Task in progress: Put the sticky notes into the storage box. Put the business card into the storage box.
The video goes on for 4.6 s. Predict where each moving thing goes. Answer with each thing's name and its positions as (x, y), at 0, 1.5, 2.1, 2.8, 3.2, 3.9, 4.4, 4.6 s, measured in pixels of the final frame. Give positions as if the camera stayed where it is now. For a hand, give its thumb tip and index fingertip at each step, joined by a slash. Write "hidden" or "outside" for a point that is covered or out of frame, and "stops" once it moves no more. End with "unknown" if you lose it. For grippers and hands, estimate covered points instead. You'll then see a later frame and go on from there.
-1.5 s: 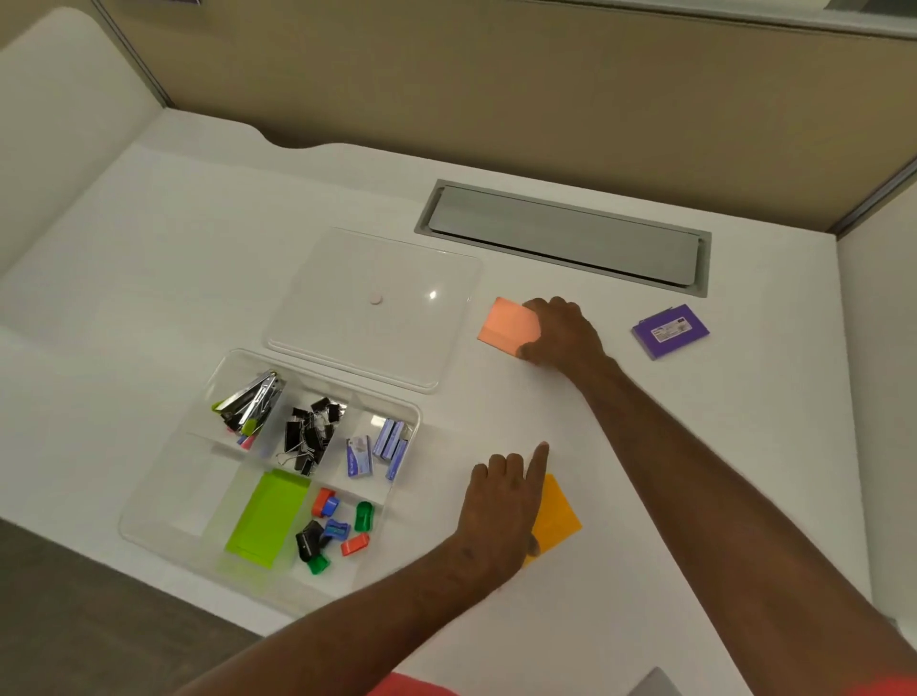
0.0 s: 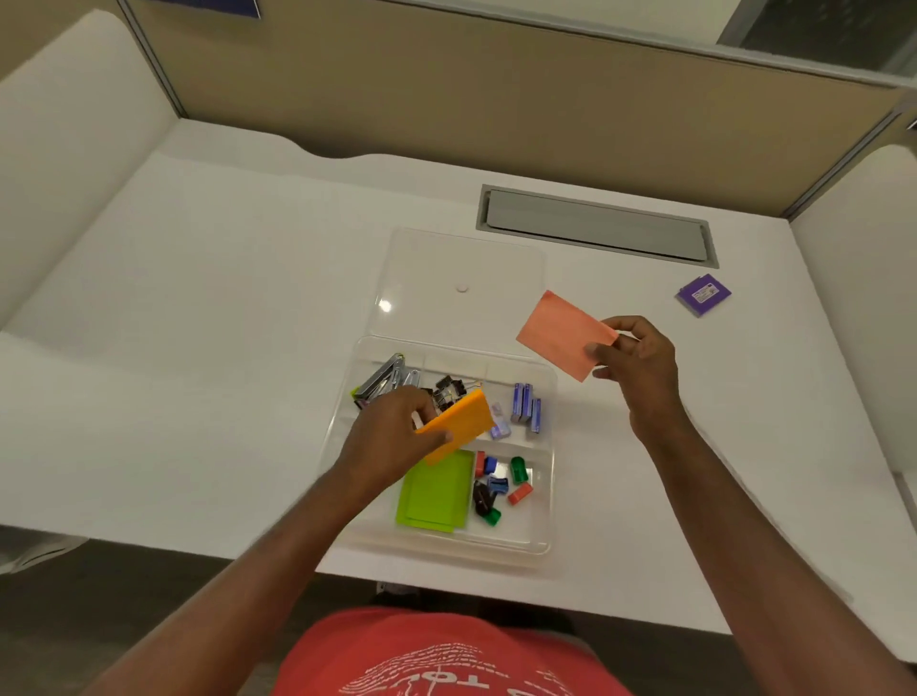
pink sticky note pad: (567, 336) (489, 400) (431, 479) (436, 487) stops
orange sticky note pad: (456, 425) (428, 516) stops
gray business card case: (800, 578) (800, 578) (800, 578) (800, 578) (800, 578) (800, 578) (822, 589) (816, 569)
left hand: (449, 433)/(431, 428) (417, 464)/(441, 443) (408, 436)/(413, 394) (440, 409)/(438, 367) (518, 390)/(511, 344) (751, 481)/(750, 422) (819, 603)/(810, 545) (815, 588)/(801, 532)
right hand: (589, 346)/(602, 329) (524, 382)/(505, 360) (442, 444)/(421, 430) (448, 440)/(447, 380) (539, 394)/(553, 337) (763, 419)/(786, 374) (828, 443)/(850, 402) (810, 426)/(828, 385)

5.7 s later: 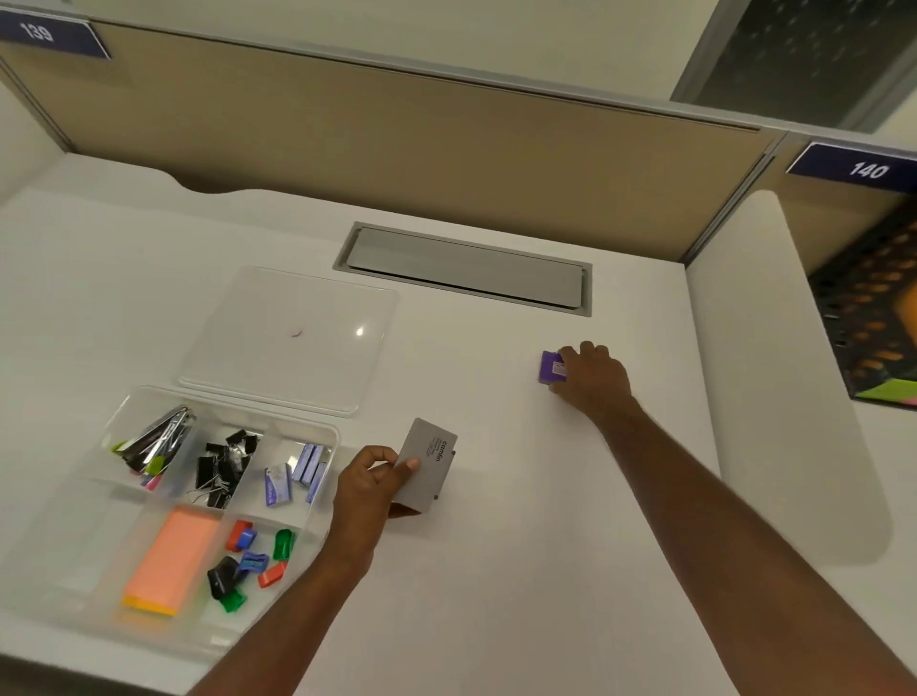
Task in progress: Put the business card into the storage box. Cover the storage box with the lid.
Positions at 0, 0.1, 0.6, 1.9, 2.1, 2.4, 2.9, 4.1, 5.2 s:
gray business card case: (424, 465) (428, 464) (420, 491) (29, 531) (56, 533) (22, 578) hidden hidden hidden
purple and gray business card case: (559, 369) (557, 381) (544, 441) (199, 436) (162, 446) (112, 507) (106, 544) stops
clear plastic lid: (294, 337) (294, 337) (294, 337) (294, 337) (294, 337) (294, 337) (294, 337) (294, 337) (198, 322)
left hand: (416, 463)/(397, 463) (420, 459)/(403, 462) (409, 483)/(405, 476) (28, 504)/(31, 509) (51, 513)/(48, 523) (37, 501)/(43, 483) (66, 484)/(65, 439) (210, 314)/(199, 291) (72, 292)/(89, 279)
right hand: (553, 388)/(567, 357) (551, 396)/(574, 374) (565, 497)/(558, 483) (175, 417)/(171, 411) (124, 426)/(137, 412) (82, 484)/(72, 470) (111, 497)/(101, 469) (358, 344)/(397, 329) (315, 364)/(298, 352)

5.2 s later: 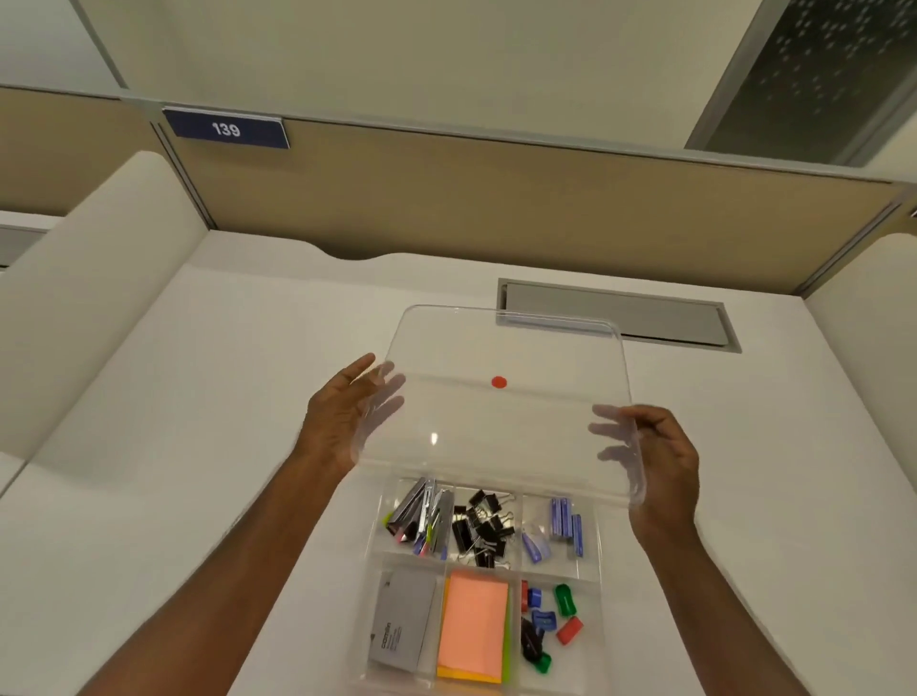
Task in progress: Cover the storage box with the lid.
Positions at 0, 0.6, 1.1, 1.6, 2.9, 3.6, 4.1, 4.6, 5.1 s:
clear plastic lid: (499, 395) (485, 539) (485, 564) (484, 571) stops
left hand: (381, 376)/(375, 361) (382, 499)/(373, 509) (380, 525)/(375, 525) (380, 530)/(369, 498) (619, 649)/(604, 577) stops
right hand: (638, 428)/(617, 417) (600, 549)/(615, 500) (599, 574)/(613, 519) (610, 564)/(616, 523) (533, 458)/(554, 489) (532, 455)/(561, 490) (540, 449)/(554, 486) (543, 448)/(547, 480) (546, 446)/(562, 481)

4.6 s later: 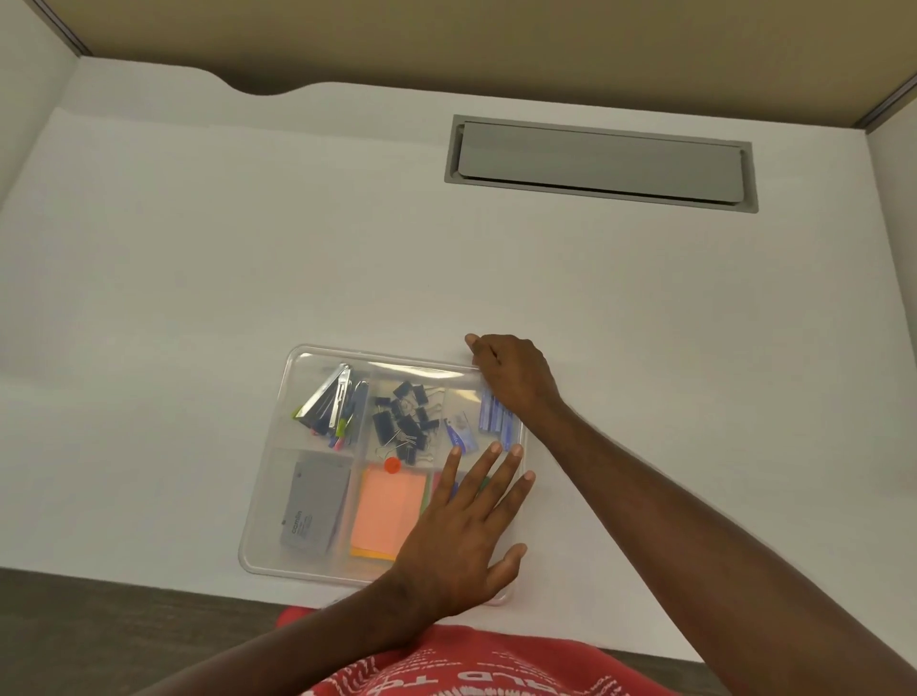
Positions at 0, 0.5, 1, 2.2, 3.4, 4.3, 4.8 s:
left hand: (526, 538)/(524, 469) (526, 540)/(528, 473) (491, 517)/(511, 506) (312, 453)/(273, 395) stops
right hand: (476, 336)/(483, 370) (479, 334)/(492, 373) (476, 338)/(492, 378) (477, 340)/(475, 365) (271, 328)/(303, 358) (403, 417)/(423, 359) (405, 426)/(428, 365)

